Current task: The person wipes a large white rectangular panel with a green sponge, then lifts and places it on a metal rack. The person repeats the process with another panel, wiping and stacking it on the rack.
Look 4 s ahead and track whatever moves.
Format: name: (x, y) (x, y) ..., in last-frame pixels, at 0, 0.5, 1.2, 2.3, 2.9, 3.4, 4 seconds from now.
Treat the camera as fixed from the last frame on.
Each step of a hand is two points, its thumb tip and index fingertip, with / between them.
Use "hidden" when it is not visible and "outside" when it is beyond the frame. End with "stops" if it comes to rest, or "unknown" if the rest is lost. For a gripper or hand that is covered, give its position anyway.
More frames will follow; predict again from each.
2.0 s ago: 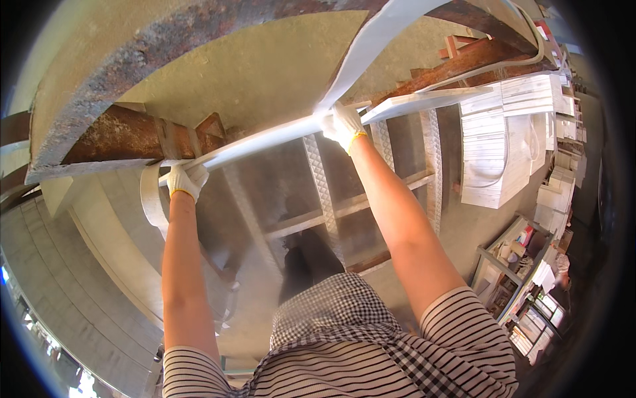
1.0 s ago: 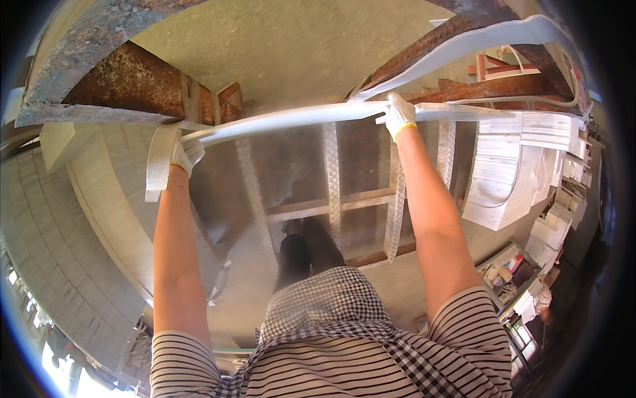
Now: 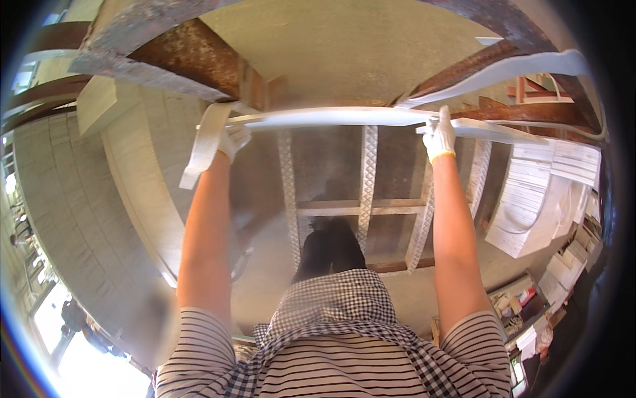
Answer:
white foam strip: (207, 139) (207, 139) (207, 139) (207, 139) (207, 139) (175, 166) (124, 133)
left hand: (219, 111)/(233, 119) (241, 130)/(261, 137) (287, 222)/(288, 219) (272, 236)/(271, 228) (281, 118)/(287, 117) (219, 110)/(211, 104) (179, 107)/(125, 87)
right hand: (445, 105)/(431, 117) (406, 162)/(399, 165) (384, 231)/(378, 233) (401, 280)/(399, 278) (419, 303)/(421, 298) (405, 298)/(407, 297) (401, 287)/(404, 287)

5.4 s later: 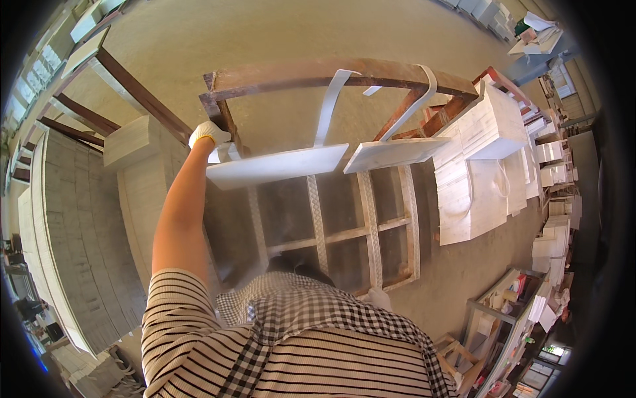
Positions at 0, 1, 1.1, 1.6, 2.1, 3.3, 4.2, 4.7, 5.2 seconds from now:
white foam strip: (229, 150) (233, 178) (233, 178) (240, 185) (242, 161) (247, 148) (236, 146) (233, 160) (232, 177)
left hand: (226, 137)/(216, 136) (210, 195)/(212, 199) (220, 191)/(211, 188) (241, 172)/(243, 176) (240, 159)/(236, 157) (226, 161)/(230, 155) (219, 162)/(224, 155) (228, 205)/(232, 204) (242, 212)/(242, 208)
right hand: (365, 297)/(367, 297) (366, 302)/(368, 300) (367, 295)/(367, 295) (288, 227)/(281, 201) (231, 220)/(212, 220) (247, 134)/(237, 131) (236, 133)/(234, 134) (283, 176)/(281, 166) (361, 308)/(360, 304)

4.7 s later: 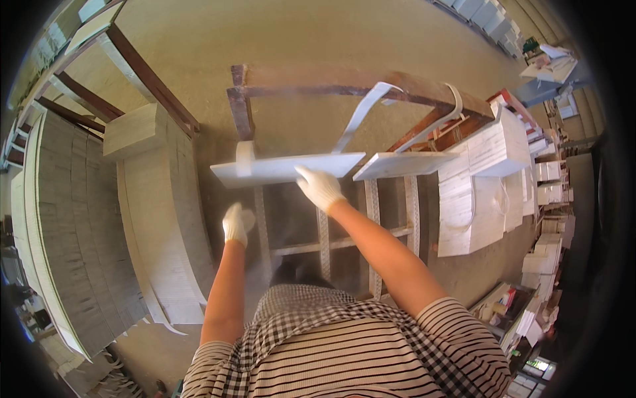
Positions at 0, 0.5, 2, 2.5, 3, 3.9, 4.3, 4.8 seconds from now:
white foam strip: (245, 159) (244, 178) (232, 161) (236, 162) (233, 158) (250, 150) stops
left hand: (237, 206)/(240, 205) (252, 215)/(251, 210) (224, 135)/(227, 139) (228, 140)/(234, 141) (211, 138)/(220, 151) (273, 262)/(275, 257) (319, 244)/(311, 246) (380, 281)/(374, 275)
right hand: (301, 182)/(299, 171) (363, 316)/(362, 312) (350, 287)/(348, 284) (342, 249)/(338, 246) (352, 262)/(350, 258) (360, 316)/(360, 319) (337, 338)/(336, 338) (330, 352)/(330, 352)

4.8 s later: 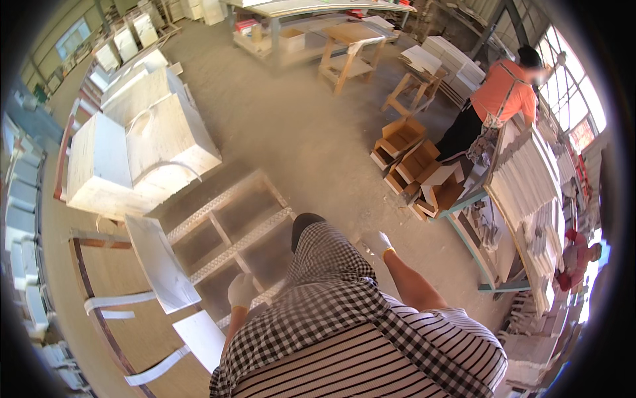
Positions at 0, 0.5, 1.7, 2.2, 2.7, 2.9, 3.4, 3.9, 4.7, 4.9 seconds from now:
left hand: (250, 275)/(249, 278) (322, 193)/(317, 181) (301, 102)/(298, 112) (258, 90)/(259, 98) (225, 112)/(233, 121) (221, 125)/(229, 134) (195, 129)/(200, 138) (187, 151)/(195, 152) (211, 145)/(215, 145) (193, 145)/(199, 146)
right hand: (358, 244)/(359, 240) (288, 206)/(285, 203) (334, 110)/(334, 112) (281, 84)/(282, 86) (238, 80)/(239, 82) (224, 92)/(225, 94) (216, 93)/(218, 95) (150, 116)/(153, 116) (98, 131)/(103, 130) (98, 132)/(103, 132)

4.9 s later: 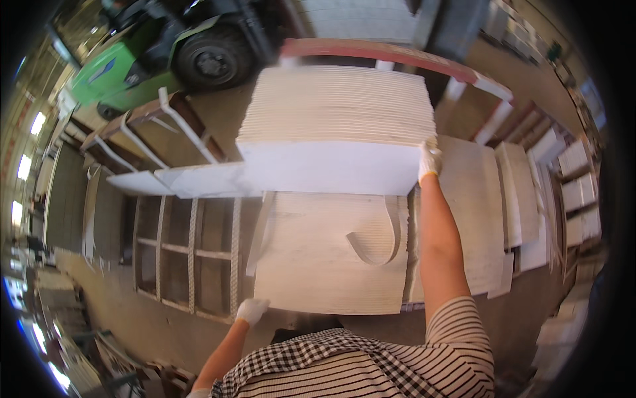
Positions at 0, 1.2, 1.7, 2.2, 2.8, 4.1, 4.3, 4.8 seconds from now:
large white stone panel: (333, 167) (327, 206) (331, 218) (329, 305) outside outside outside outside
left hand: (265, 303)/(265, 307) (229, 196)/(225, 188) (217, 195)/(220, 196) (231, 229)/(239, 223) (342, 310)/(345, 302) outside outside outside
right hand: (423, 139)/(428, 149) (411, 199)/(408, 200) (425, 229)/(425, 232) (424, 335)/(418, 331) outside outside outside outside

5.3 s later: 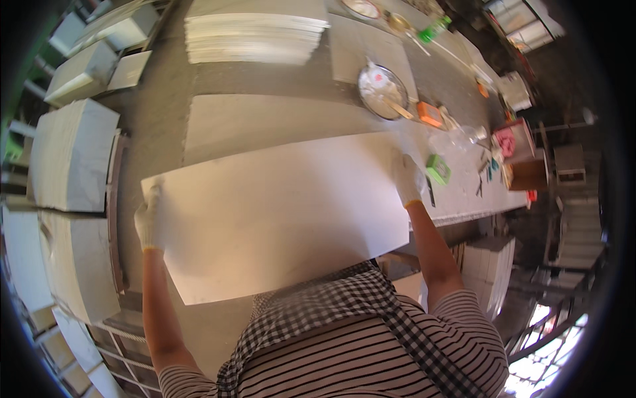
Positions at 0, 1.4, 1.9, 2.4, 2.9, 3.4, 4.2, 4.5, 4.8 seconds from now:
large white stone panel: (281, 214) (272, 190) (277, 191) (274, 195) (262, 200) (263, 210) (276, 195) (275, 193) (286, 209)
left hand: (155, 186)/(163, 204) (167, 240)/(168, 247) (168, 243)/(173, 252) (159, 243)/(163, 252) (145, 248)/(163, 248) (162, 301)/(177, 267) (153, 299)/(172, 271) (149, 269)/(166, 263) (152, 246)/(156, 255)
right hand: (394, 153)/(395, 163) (283, 150)/(285, 120) (157, 212)/(147, 180) (303, 145)/(313, 116) (326, 170)/(337, 142) (235, 262)/(213, 238) (273, 283)/(257, 252) (360, 255)/(359, 217) (392, 239)/(397, 204)

